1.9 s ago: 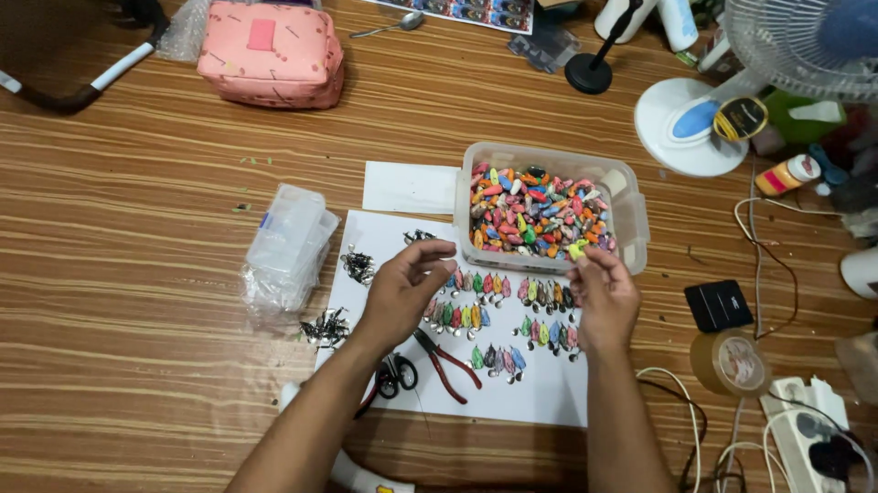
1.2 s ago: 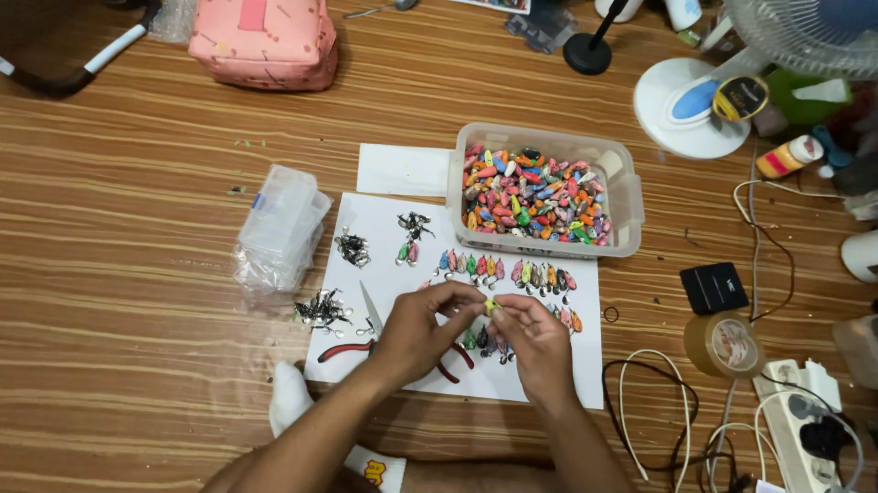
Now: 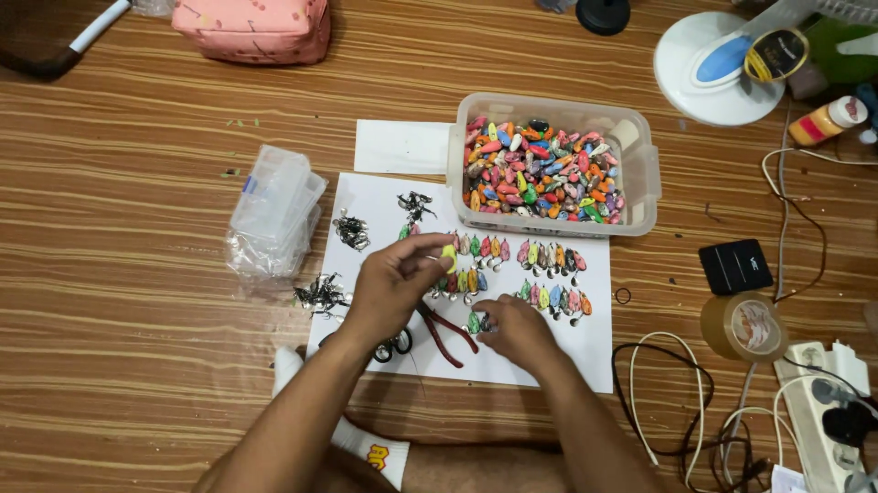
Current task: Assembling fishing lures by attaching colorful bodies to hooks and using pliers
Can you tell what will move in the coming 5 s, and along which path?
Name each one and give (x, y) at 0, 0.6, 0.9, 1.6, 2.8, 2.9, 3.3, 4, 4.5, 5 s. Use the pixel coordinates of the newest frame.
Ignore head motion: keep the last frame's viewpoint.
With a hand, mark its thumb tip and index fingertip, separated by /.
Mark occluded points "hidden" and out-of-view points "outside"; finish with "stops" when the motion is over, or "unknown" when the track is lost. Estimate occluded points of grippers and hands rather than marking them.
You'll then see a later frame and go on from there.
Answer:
yellow lure body: (449, 256) (453, 253) (455, 254) (453, 255) (462, 259) (474, 272) (548, 245) hidden hidden hidden
left hand: (446, 266)/(446, 239) (455, 270)/(453, 241) (455, 271)/(453, 242) (453, 272)/(452, 244) (456, 270)/(462, 244) (465, 280)/(474, 254) (449, 257)/(450, 225) (441, 274)/(447, 245) (449, 256)/(450, 205) (470, 274)/(481, 215)
right hand: (485, 340)/(476, 313) (476, 331)/(479, 303) (482, 335)/(483, 308) (481, 338)/(475, 308) (474, 311)/(473, 293) (479, 296)/(477, 284) (555, 263)/(553, 258) (541, 268)/(567, 220) (543, 273)/(563, 225) (542, 287)/(562, 235)

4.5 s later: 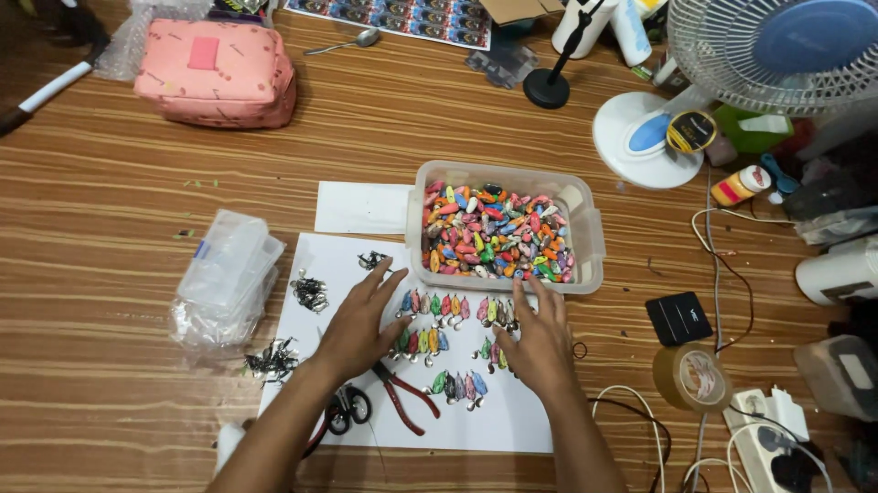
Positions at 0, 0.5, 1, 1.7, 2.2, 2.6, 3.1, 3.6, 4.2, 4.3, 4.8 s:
left hand: (405, 321)/(405, 270) (428, 335)/(437, 277) (422, 329)/(436, 283) (422, 332)/(435, 289) (422, 331)/(435, 288) (420, 330)/(435, 287) (420, 327)/(433, 285) (426, 331)/(437, 281) stops
right hand: (499, 332)/(517, 284) (499, 346)/(516, 294) (544, 332)/(546, 290) (538, 324)/(546, 280) (540, 318)/(542, 277) (537, 303)/(541, 273) (528, 280)/(545, 250) (527, 282)/(542, 257) (522, 282)/(542, 254) (521, 283)/(543, 255) (525, 282)/(544, 261)

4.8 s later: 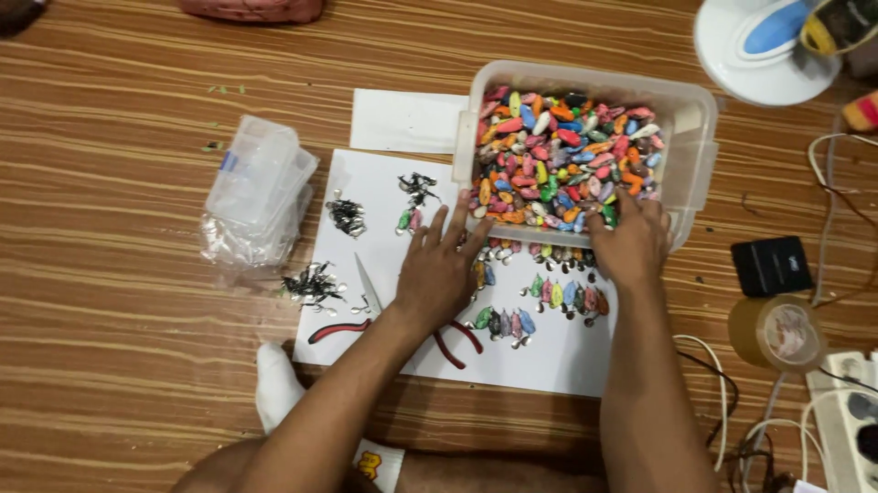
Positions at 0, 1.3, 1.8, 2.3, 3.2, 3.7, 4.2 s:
right hand: (591, 220)/(617, 196) (578, 218)/(603, 194) (547, 216)/(544, 194) (623, 218)/(629, 198) (546, 219)/(580, 183) (554, 199)/(573, 167) (546, 204)/(574, 167)

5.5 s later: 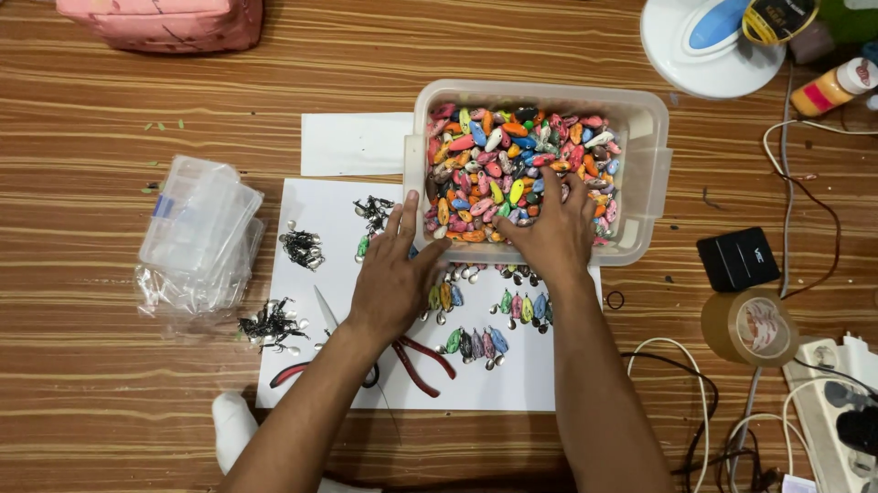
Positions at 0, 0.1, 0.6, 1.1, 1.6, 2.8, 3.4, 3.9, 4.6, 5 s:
right hand: (499, 221)/(545, 170) (497, 222)/(547, 170) (499, 224)/(541, 184) (494, 223)/(530, 189) (484, 209)/(477, 182) (541, 190)/(562, 176) (479, 216)/(481, 186) (506, 199)/(509, 178) (474, 210)/(476, 205) (432, 207)/(431, 180)

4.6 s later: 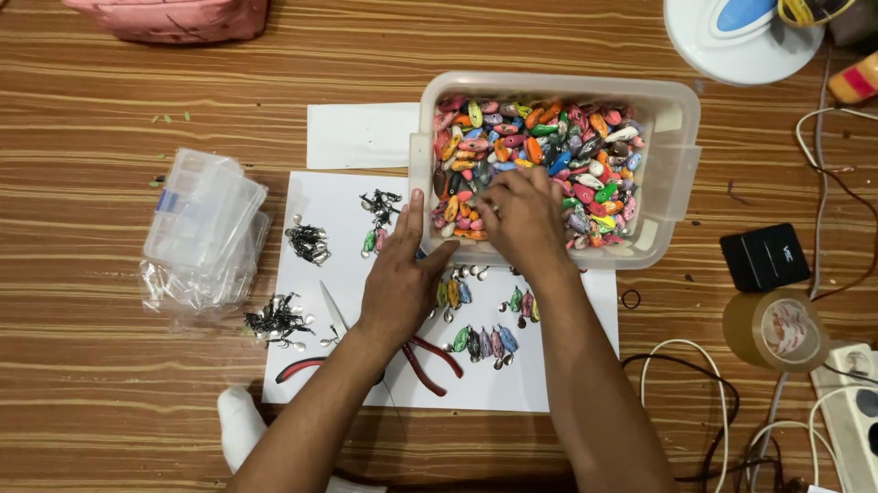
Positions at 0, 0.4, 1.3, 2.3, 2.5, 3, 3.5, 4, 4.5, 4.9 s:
orange lure body: hidden hidden hidden hidden hidden hidden hidden (517, 175) (508, 189) (507, 201)
left hand: (445, 262)/(456, 243) (446, 262)/(452, 244) (450, 262)/(456, 242) (448, 261)/(456, 243) (447, 261)/(455, 243) (446, 259)/(456, 241) (447, 261)/(456, 242) (447, 259)/(456, 241) (450, 249)/(458, 230) (444, 240)/(445, 196)
right hand: (483, 207)/(486, 201) (441, 203)/(440, 176) (555, 183)/(567, 170) (537, 192)/(541, 161) (515, 193)/(501, 169) (501, 194)/(499, 179) (488, 205)/(494, 169) (523, 187)/(531, 161) (511, 202)/(524, 174) (513, 215)/(523, 180)

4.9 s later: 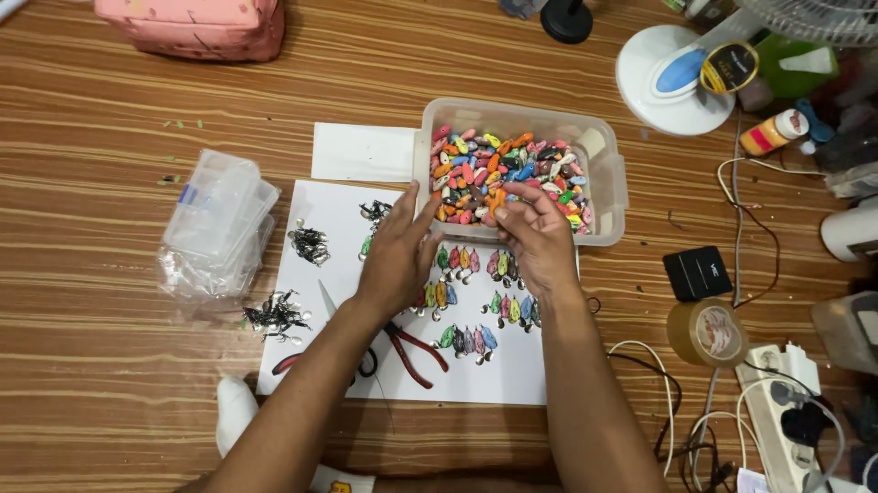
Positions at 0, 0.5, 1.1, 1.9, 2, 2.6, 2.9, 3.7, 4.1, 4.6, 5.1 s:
orange lure body: (495, 203) (471, 253) (350, 273) (299, 243) (298, 245) (292, 245) (310, 245) (325, 225) (329, 230) (373, 278) (358, 285)
small black fishing hook: hidden hidden hidden hidden hidden hidden hidden hidden (372, 203) (414, 264) (379, 290)
left hand: (441, 233)/(443, 195) (476, 270)/(472, 239) (359, 286)/(347, 252) (311, 258)/(299, 227) (309, 257)/(299, 229) (299, 261)/(295, 231) (321, 260)/(312, 231) (328, 245)/(321, 211) (337, 242)/(332, 220) (403, 275)/(405, 263) (372, 297)/(379, 283)
right hand: (500, 215)/(509, 186) (475, 272)/(492, 230) (443, 322)/(451, 297) (394, 314)/(395, 294) (392, 314)/(393, 294) (384, 319)/(385, 301) (388, 315)/(389, 295) (386, 217)/(380, 194) (381, 204)/(371, 193) (432, 266)/(432, 251) (422, 314)/(421, 312)

